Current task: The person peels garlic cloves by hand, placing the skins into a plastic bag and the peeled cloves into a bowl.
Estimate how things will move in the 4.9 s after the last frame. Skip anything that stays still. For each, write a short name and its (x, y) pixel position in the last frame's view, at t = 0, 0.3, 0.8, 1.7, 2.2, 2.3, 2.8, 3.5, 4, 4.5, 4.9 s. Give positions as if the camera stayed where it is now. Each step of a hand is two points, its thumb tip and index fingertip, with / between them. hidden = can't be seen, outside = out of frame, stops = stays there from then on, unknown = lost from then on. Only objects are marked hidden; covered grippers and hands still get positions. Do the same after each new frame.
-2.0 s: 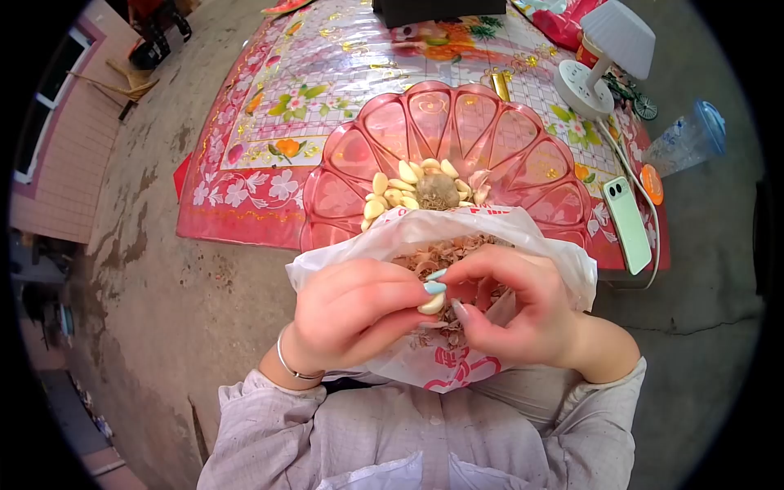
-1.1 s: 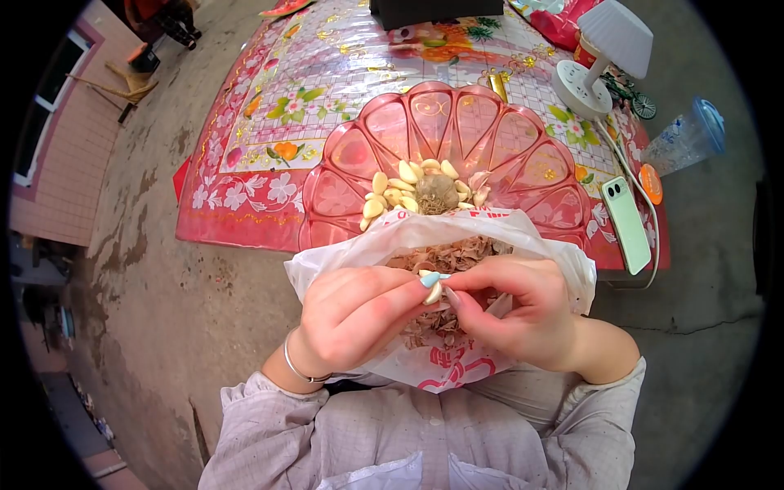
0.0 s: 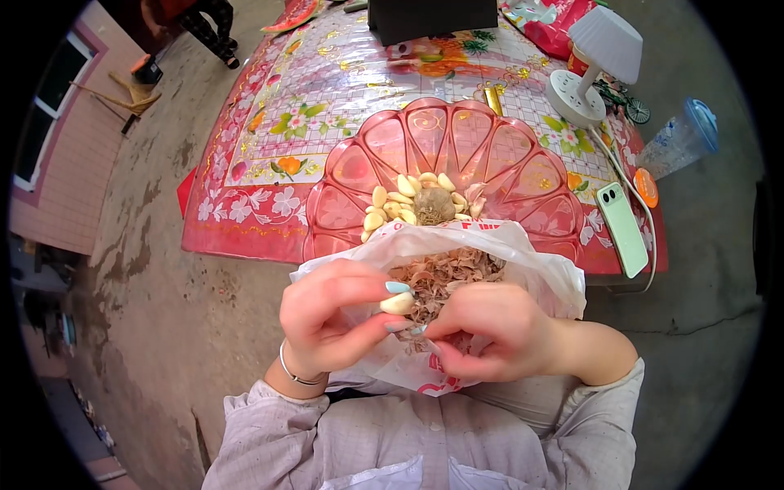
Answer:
pale garlic clove: (397, 303) (385, 280) (415, 324) (422, 309) (427, 310) (427, 310) (432, 288) (436, 307) stops
left hand: (400, 314)/(390, 286) (385, 286)/(377, 259) (408, 303)/(400, 298) (419, 271)/(420, 290) (424, 271)/(419, 286) (424, 272)/(414, 289) (430, 298)/(440, 273) (422, 296)/(427, 294) (420, 292)/(421, 289) stops
right hand: (443, 346)/(442, 335) (440, 343)/(446, 333) (430, 343)/(447, 319) (447, 324)/(430, 308) (449, 319)/(436, 308) (452, 318)/(437, 309) (451, 298)/(441, 303) (452, 316)/(445, 318) (454, 322)/(445, 327) (456, 324)/(445, 330) (453, 333)/(445, 335)

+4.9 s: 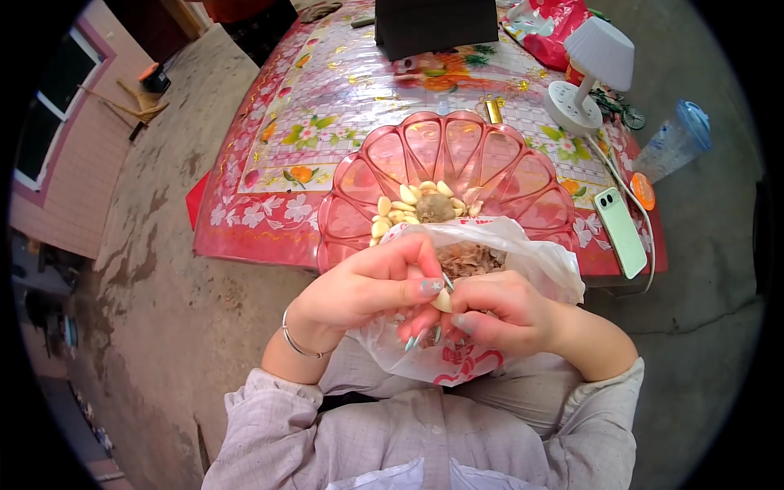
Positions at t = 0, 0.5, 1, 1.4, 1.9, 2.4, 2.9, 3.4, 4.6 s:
pale garlic clove: (442, 300) (444, 305) (441, 293) (444, 288) (447, 281) (450, 271) (450, 264) (451, 275) (456, 284)
left hand: (428, 279)/(430, 282) (432, 302)/(436, 282) (444, 277)/(440, 260) (444, 275)/(439, 267) (437, 264)/(437, 253) (430, 273)/(430, 253) (427, 268)/(429, 253) (426, 279)/(427, 271) (428, 285)/(421, 227)
right hand: (459, 318)/(451, 324) (463, 301)/(465, 332) (442, 313)/(455, 308) (454, 303)/(458, 310) (468, 276)/(465, 296) (462, 292)/(457, 251) (473, 271)/(472, 260) (453, 296)/(454, 282) (466, 284)/(440, 305)

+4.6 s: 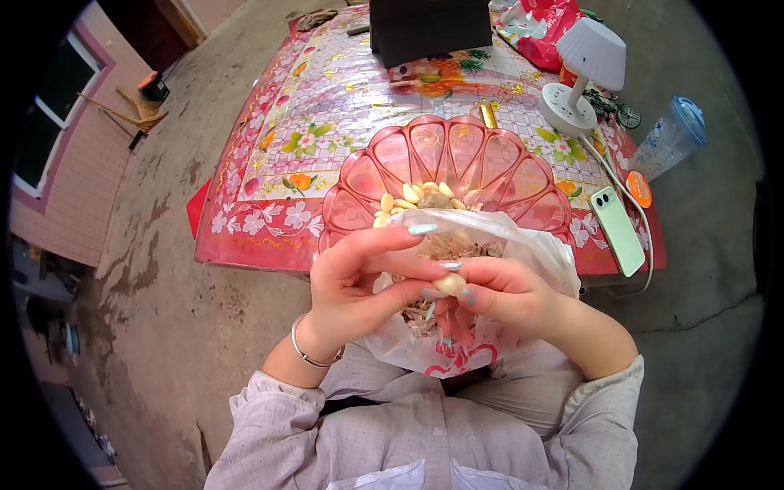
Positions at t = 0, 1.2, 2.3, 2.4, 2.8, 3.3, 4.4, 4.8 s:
pale garlic clove: (450, 284) (444, 266) (452, 285) (453, 287) (448, 287) (449, 286) (444, 286) (451, 290)
left hand: (423, 286)/(414, 229) (422, 272)/(390, 228) (446, 288)/(442, 292) (444, 285)/(440, 290) (434, 289)/(441, 286) (436, 293)/(440, 285) (454, 309)/(428, 293) (460, 308)/(426, 289)
right hand: (459, 283)/(435, 305) (466, 276)/(462, 253) (454, 297)/(453, 277) (453, 293)/(453, 278) (455, 291)/(455, 276) (456, 290)/(458, 276) (456, 298)/(454, 282) (454, 298)/(464, 279)

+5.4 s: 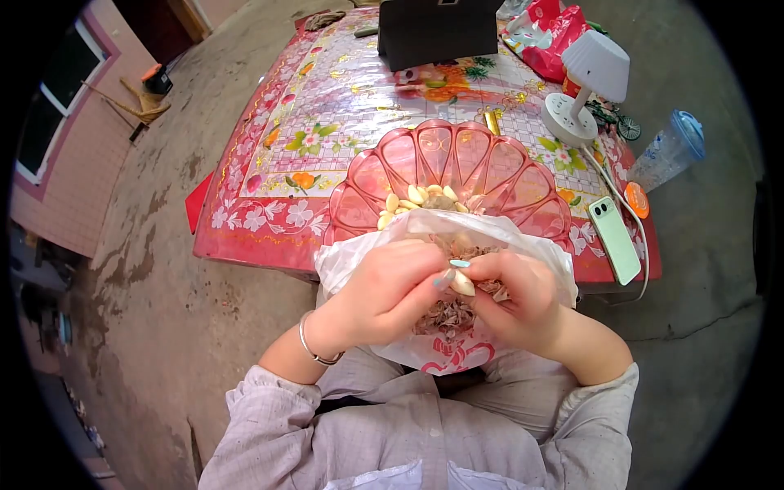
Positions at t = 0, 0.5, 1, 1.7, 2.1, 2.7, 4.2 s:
left hand: (450, 282)/(434, 282) (447, 293)/(433, 282) (443, 290)/(433, 282) (445, 291)/(433, 282) (447, 293)/(436, 282) (441, 290)/(435, 281) (454, 268)/(454, 250)
right hand: (470, 284)/(472, 274) (463, 283)/(473, 272) (463, 285)/(470, 273) (465, 285)/(471, 271) (464, 286)/(468, 269) (465, 285)/(469, 274) (481, 261)/(472, 258)

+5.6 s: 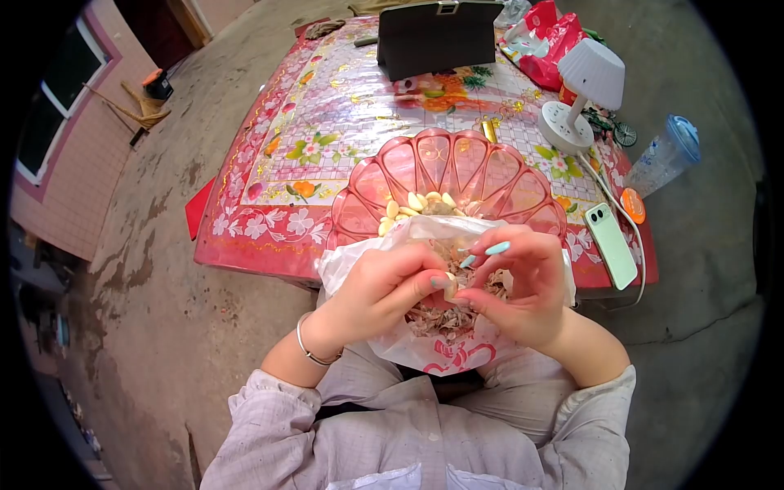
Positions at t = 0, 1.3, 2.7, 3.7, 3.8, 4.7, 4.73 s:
pale garlic clove: (451, 288) (445, 277) (410, 242) hidden hidden hidden hidden
white plastic bag with garlic skins: (447, 296) (447, 296) (447, 296) (431, 303) (433, 304) (442, 312) (442, 312)
left hand: (443, 274)/(443, 278) (434, 253)/(441, 268) (406, 214)/(423, 217) (438, 164)/(444, 149) (437, 171)/(445, 158) (472, 228)/(479, 206) (472, 230)/(480, 207)
right hand: (465, 289)/(501, 243) (468, 280)/(470, 269) (459, 296)/(476, 288) (466, 330)/(490, 324) (464, 334)/(490, 329) (474, 363)/(484, 354) (477, 364)/(484, 354)

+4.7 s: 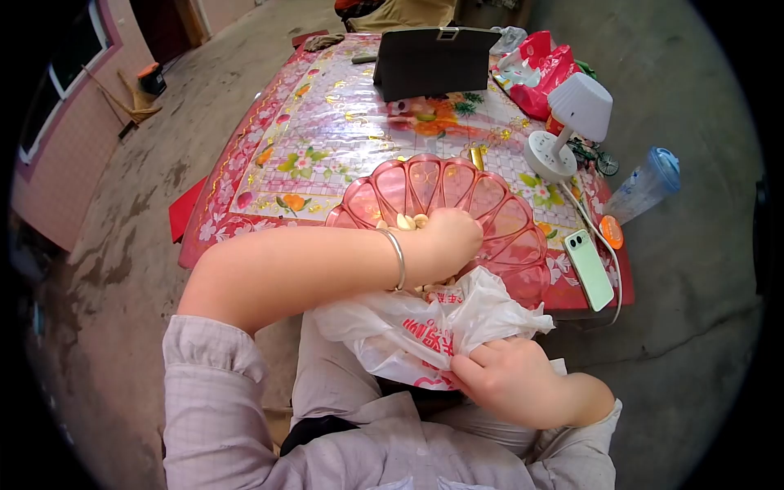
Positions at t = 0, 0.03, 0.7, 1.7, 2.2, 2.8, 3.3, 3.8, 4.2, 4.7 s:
white plastic bag with garlic skins: (429, 328) (429, 329) (432, 328) (431, 327) (431, 319) (435, 306) stops
unpeeled garlic clove: hidden hidden hidden hidden (481, 185) (444, 279) (453, 291) (453, 300) stops
left hand: (457, 251)/(465, 230) (457, 252)/(465, 231) (462, 253)/(471, 228) (465, 260)/(448, 244) (472, 166)/(459, 200) (438, 275)/(437, 293) (438, 309)/(443, 277) (447, 311)/(440, 294) (440, 302)/(437, 302) (456, 314)/(441, 293)
right hand: (459, 376)/(469, 368) (462, 377)/(469, 368) (471, 379)/(470, 369) (472, 378)/(472, 367) (459, 340)/(460, 329) (449, 304)/(456, 274) (474, 288)/(466, 278) (470, 308)/(467, 306) (461, 317)/(465, 312) (462, 296)/(458, 309)

